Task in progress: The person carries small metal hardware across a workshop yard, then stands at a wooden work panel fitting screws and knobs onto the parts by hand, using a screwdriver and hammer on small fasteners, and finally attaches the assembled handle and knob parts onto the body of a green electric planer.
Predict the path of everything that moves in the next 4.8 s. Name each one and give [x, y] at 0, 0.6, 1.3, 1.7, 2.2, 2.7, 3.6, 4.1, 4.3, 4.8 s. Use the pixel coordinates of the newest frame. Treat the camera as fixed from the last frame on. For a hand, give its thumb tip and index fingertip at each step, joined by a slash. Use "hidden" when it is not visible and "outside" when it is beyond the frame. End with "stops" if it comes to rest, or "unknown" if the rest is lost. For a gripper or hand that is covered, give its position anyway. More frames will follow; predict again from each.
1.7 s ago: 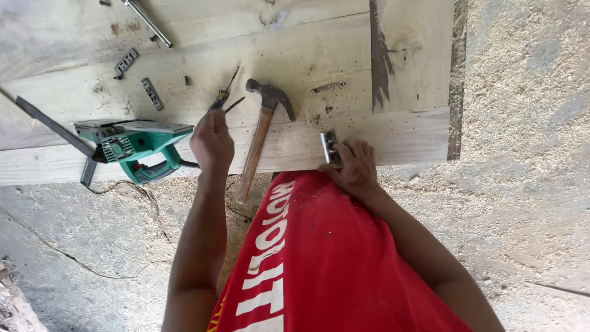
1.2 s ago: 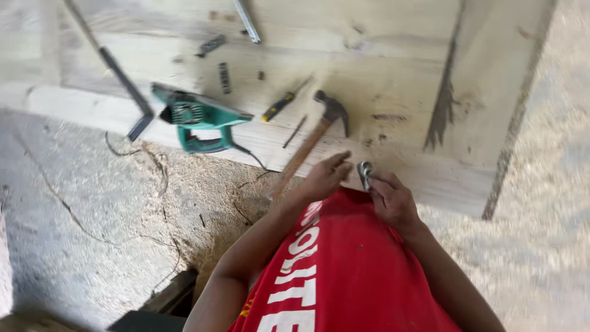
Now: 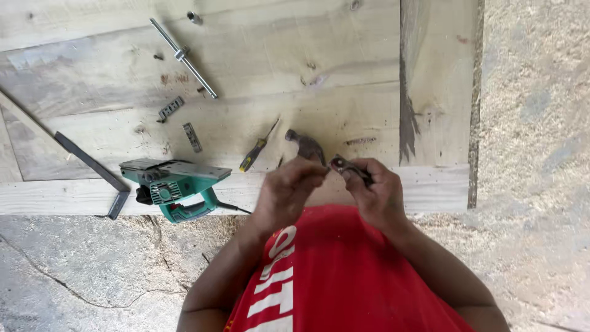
metal planer blade holder with three holes: [350, 170] [348, 176] [349, 174] [345, 170] [344, 170] [344, 170] [346, 164] [340, 160] [346, 157] [341, 168]
left hand: [316, 177]/[320, 170] [328, 176]/[332, 168] [333, 172]/[338, 162] [337, 178]/[328, 159] [332, 174]/[334, 159] [334, 180]/[329, 160] [330, 161]/[323, 162] [325, 156]/[323, 161] [330, 155]/[327, 158] [321, 169]/[331, 173]
right hand: [347, 173]/[347, 167] [345, 179]/[346, 176] [341, 173]/[340, 172] [341, 173]/[339, 170] [339, 172]/[335, 170] [339, 172]/[336, 169] [341, 163]/[349, 158] [338, 158]/[345, 155] [342, 154]/[349, 153] [342, 173]/[346, 172]

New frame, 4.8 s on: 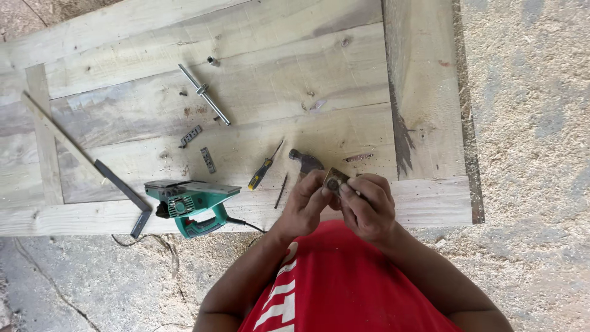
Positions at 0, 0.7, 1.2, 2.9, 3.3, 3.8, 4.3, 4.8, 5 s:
metal planer blade holder with three holes: [341, 185] [356, 199] [309, 241] [261, 286] [213, 309] [226, 310] [279, 276] [303, 238] [337, 213]
left hand: [323, 187]/[333, 191] [252, 150]/[242, 150] [291, 258]/[290, 247] [237, 292]/[239, 290] [222, 326]/[224, 316] outside [250, 306]/[257, 291] [291, 250]/[290, 255] [325, 223]/[323, 230]
right hand: [342, 189]/[344, 187] [354, 201]/[355, 199] [316, 242]/[318, 239] [259, 282]/[262, 282] [211, 298]/[210, 302] [226, 290]/[213, 301] [285, 269]/[270, 255] [312, 244]/[296, 216] [344, 217]/[324, 197]

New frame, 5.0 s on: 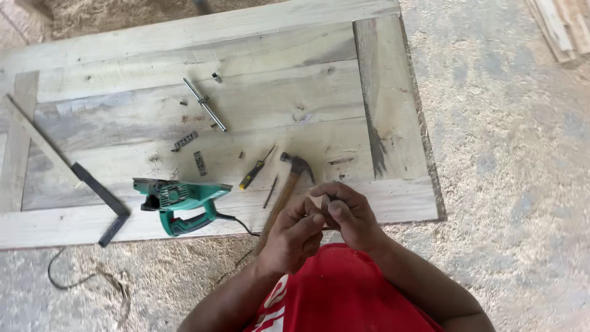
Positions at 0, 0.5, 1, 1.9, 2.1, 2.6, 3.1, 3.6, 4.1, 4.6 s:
metal planer blade holder with three holes: [327, 206] [366, 158] [368, 167] [353, 157] [350, 164] [354, 178] [362, 187] [363, 150] [347, 171] [404, 140]
slim dark metal file: hidden hidden hidden hidden hidden [333, 179] [339, 189] [334, 181] [331, 174] [380, 164]
left hand: [317, 215]/[314, 222] [360, 175]/[360, 177] [353, 175]/[350, 182] [344, 168]/[344, 176] [329, 166]/[327, 165] [329, 186]/[314, 189] [333, 200]/[318, 198] [353, 171]/[344, 179] [324, 174]/[318, 182] [359, 172]/[352, 178]
right hand: [334, 206]/[315, 194] [378, 153]/[355, 150] [350, 170]/[354, 145] [337, 164]/[342, 156] [333, 171]/[339, 159] [337, 198]/[335, 172] [352, 215]/[340, 192] [366, 148]/[347, 151] [346, 175]/[343, 167] [436, 118]/[392, 124]

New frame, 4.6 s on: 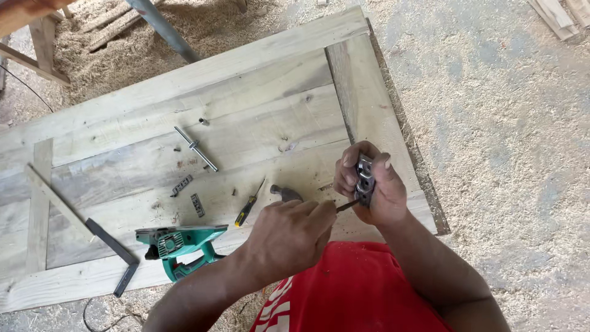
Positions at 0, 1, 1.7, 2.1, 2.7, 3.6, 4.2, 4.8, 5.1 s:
metal planer blade holder with three holes: [364, 180] [370, 169] [368, 160] [338, 184] [366, 166] [366, 184] [356, 176] [365, 168] [348, 177]
slim dark metal file: [345, 207] [367, 191] [363, 186] [333, 206] [346, 193] [351, 198] [349, 188] [337, 193] [330, 196]
left hand: [326, 217]/[319, 224] [360, 224]/[356, 215] [361, 222]/[354, 212] [321, 216]/[324, 215] [324, 205]/[326, 210] [340, 208]/[339, 217] [343, 203]/[348, 198] [356, 200]/[354, 190] [326, 203]/[325, 205]
right hand: [390, 156]/[352, 165] [387, 152]/[366, 168] [387, 138]/[362, 158] [337, 172]/[330, 161] [400, 124]/[360, 145] [391, 155]/[354, 168] [364, 156]/[349, 167] [386, 139]/[362, 146] [346, 181]/[336, 172]

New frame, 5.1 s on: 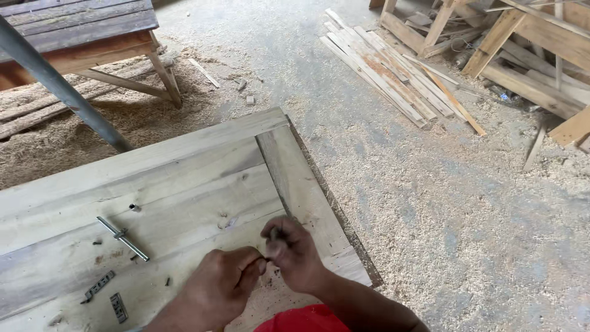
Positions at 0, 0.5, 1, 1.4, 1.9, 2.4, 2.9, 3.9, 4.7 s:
metal planer blade holder with three holes: [278, 240] [289, 221] [308, 230] [307, 250] [316, 302] [295, 300] [288, 295] stops
slim dark metal file: [265, 260] [287, 238] [266, 243] [246, 225] [263, 268] stops
left hand: [262, 266]/[262, 269] [286, 252]/[280, 238] [254, 262]/[251, 263] [240, 249]/[242, 241] [215, 276]/[216, 270] [180, 286]/[173, 280] [266, 299]/[269, 293] [272, 296]/[274, 284] [273, 298]/[275, 286]
right hand: [277, 242]/[269, 238] [302, 193]/[282, 205] [334, 200]/[291, 220] [313, 223]/[286, 236] [307, 284]/[303, 288] [298, 293]/[290, 289] [288, 298]/[288, 294] [284, 297]/[284, 294] [284, 297]/[281, 294]

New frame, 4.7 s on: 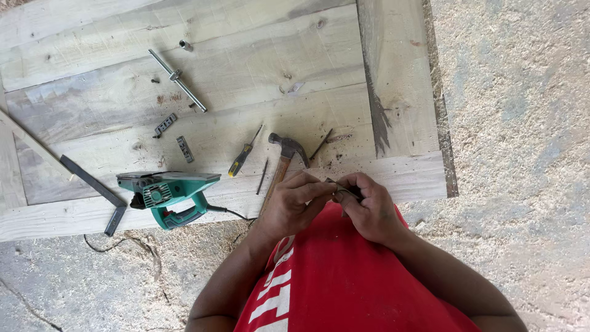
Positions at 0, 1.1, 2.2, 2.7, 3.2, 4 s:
metal planer blade holder with three holes: [346, 189] [339, 183] [359, 205] [355, 203] [352, 199] [345, 199]
small dark bolt: hidden hidden [309, 177] [292, 172] [341, 197] hidden
left hand: [329, 197]/[334, 187] [329, 185]/[328, 185] [305, 184]/[304, 181] [293, 181]/[293, 178] [335, 208]/[334, 198] [324, 197]/[334, 193]
right hand: [340, 193]/[338, 188] [341, 186]/[345, 180] [371, 201]/[364, 195] [368, 205]/[364, 198] [352, 207]/[357, 202] [336, 213]/[339, 208]

